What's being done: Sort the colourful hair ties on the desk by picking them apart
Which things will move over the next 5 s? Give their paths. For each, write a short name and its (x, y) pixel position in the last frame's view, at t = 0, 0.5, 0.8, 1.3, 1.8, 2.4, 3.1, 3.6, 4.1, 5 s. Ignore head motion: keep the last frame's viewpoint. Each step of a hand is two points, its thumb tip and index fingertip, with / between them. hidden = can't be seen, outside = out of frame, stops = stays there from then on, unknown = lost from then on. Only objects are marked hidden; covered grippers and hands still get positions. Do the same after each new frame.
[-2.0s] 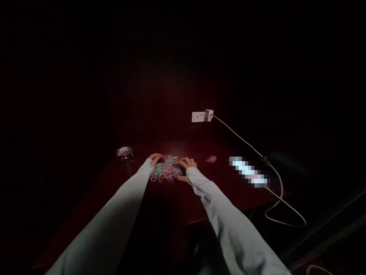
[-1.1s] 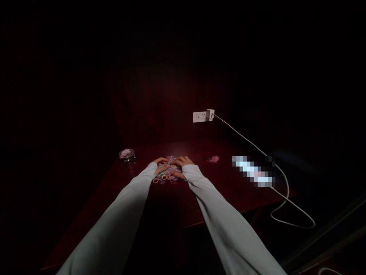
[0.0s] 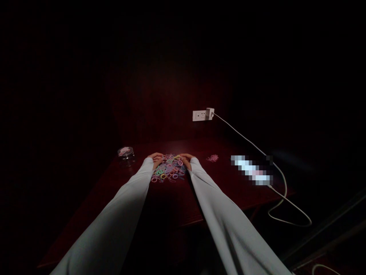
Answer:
left hand: (165, 157)/(163, 157) (165, 155)/(161, 155) (167, 155)/(163, 156) (165, 158)/(167, 156) (170, 162)/(173, 159) (169, 163)/(172, 159) (174, 162)/(176, 164) (168, 166)/(174, 160) (173, 163)/(174, 164) (171, 161)/(172, 162)
right hand: (178, 156)/(177, 157) (180, 156)/(179, 156) (180, 157)/(178, 156) (179, 158)/(178, 157) (179, 159)/(177, 156) (177, 158)/(176, 157) (175, 157)/(173, 156) (177, 156)/(174, 156) (174, 159)/(172, 158) (203, 151)/(202, 151)

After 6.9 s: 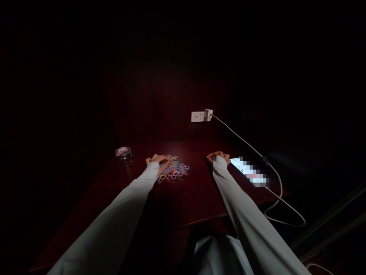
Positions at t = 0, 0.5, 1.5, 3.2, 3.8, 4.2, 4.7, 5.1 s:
left hand: (168, 161)/(170, 162) (167, 160)/(169, 161) (175, 164)/(175, 167) (157, 156)/(158, 158) (164, 159)/(165, 159) (169, 171)/(166, 161) (165, 169)/(164, 166) (166, 164)/(167, 162)
right hand: (206, 156)/(207, 158) (201, 153)/(202, 155) (176, 163)/(177, 164) unknown

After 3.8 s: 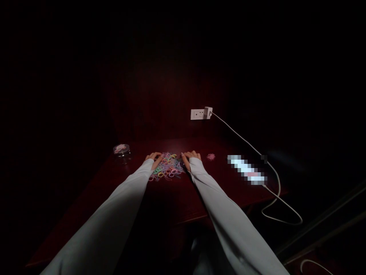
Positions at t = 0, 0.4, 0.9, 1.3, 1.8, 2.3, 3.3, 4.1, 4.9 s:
left hand: (161, 156)/(162, 156) (166, 169)/(163, 159) (162, 166)/(161, 164) (163, 162)/(164, 160) (164, 165)/(166, 163) (164, 164)/(165, 163) stops
right hand: (182, 154)/(181, 158) (189, 148)/(184, 159) (176, 163)/(174, 160) (170, 164)/(168, 163) (171, 167)/(171, 165) (173, 164)/(171, 167) (173, 162)/(172, 160) (175, 160)/(175, 160) (212, 154)/(211, 153)

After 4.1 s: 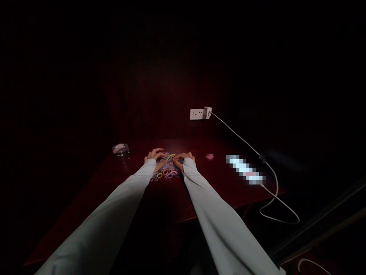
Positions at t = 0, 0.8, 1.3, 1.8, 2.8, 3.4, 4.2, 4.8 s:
left hand: (163, 161)/(166, 158) (162, 161)/(165, 160) (162, 161)/(165, 160) (156, 158)/(160, 159) (162, 163)/(165, 162) (162, 164)/(163, 163) (163, 168)/(165, 163) (162, 164)/(164, 162)
right hand: (173, 159)/(173, 160) (210, 153)/(210, 153) (212, 149)/(211, 150) (210, 149)/(208, 156) (178, 151)/(171, 161) (175, 154)/(170, 165) (172, 156)/(170, 167) (175, 154)/(170, 163)

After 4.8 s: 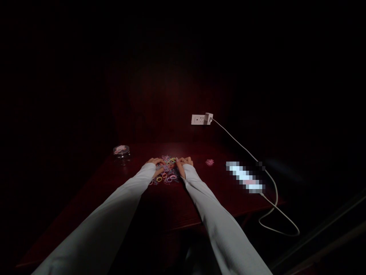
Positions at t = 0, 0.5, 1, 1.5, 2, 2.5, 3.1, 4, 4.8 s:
right hand: (176, 159)/(170, 167) (175, 159)/(171, 167) (170, 166)/(170, 166) (169, 168)/(170, 166) (172, 165)/(170, 163) (170, 161)/(169, 160) stops

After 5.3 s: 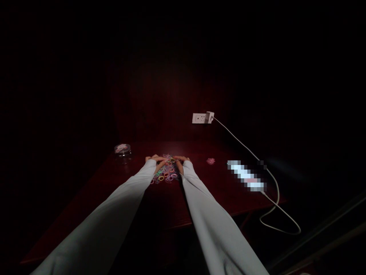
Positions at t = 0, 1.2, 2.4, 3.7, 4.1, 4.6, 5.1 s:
left hand: (166, 160)/(167, 161) (169, 160)/(167, 162) (156, 153)/(161, 154) (151, 144)/(159, 153) (157, 147)/(160, 156) (162, 165)/(162, 162) (163, 158)/(168, 157)
right hand: (175, 160)/(172, 159) (172, 158)/(170, 161) (181, 158)/(181, 160) (157, 172)/(161, 166) (167, 163)/(166, 163) (167, 171)/(166, 163) (169, 168)/(171, 168)

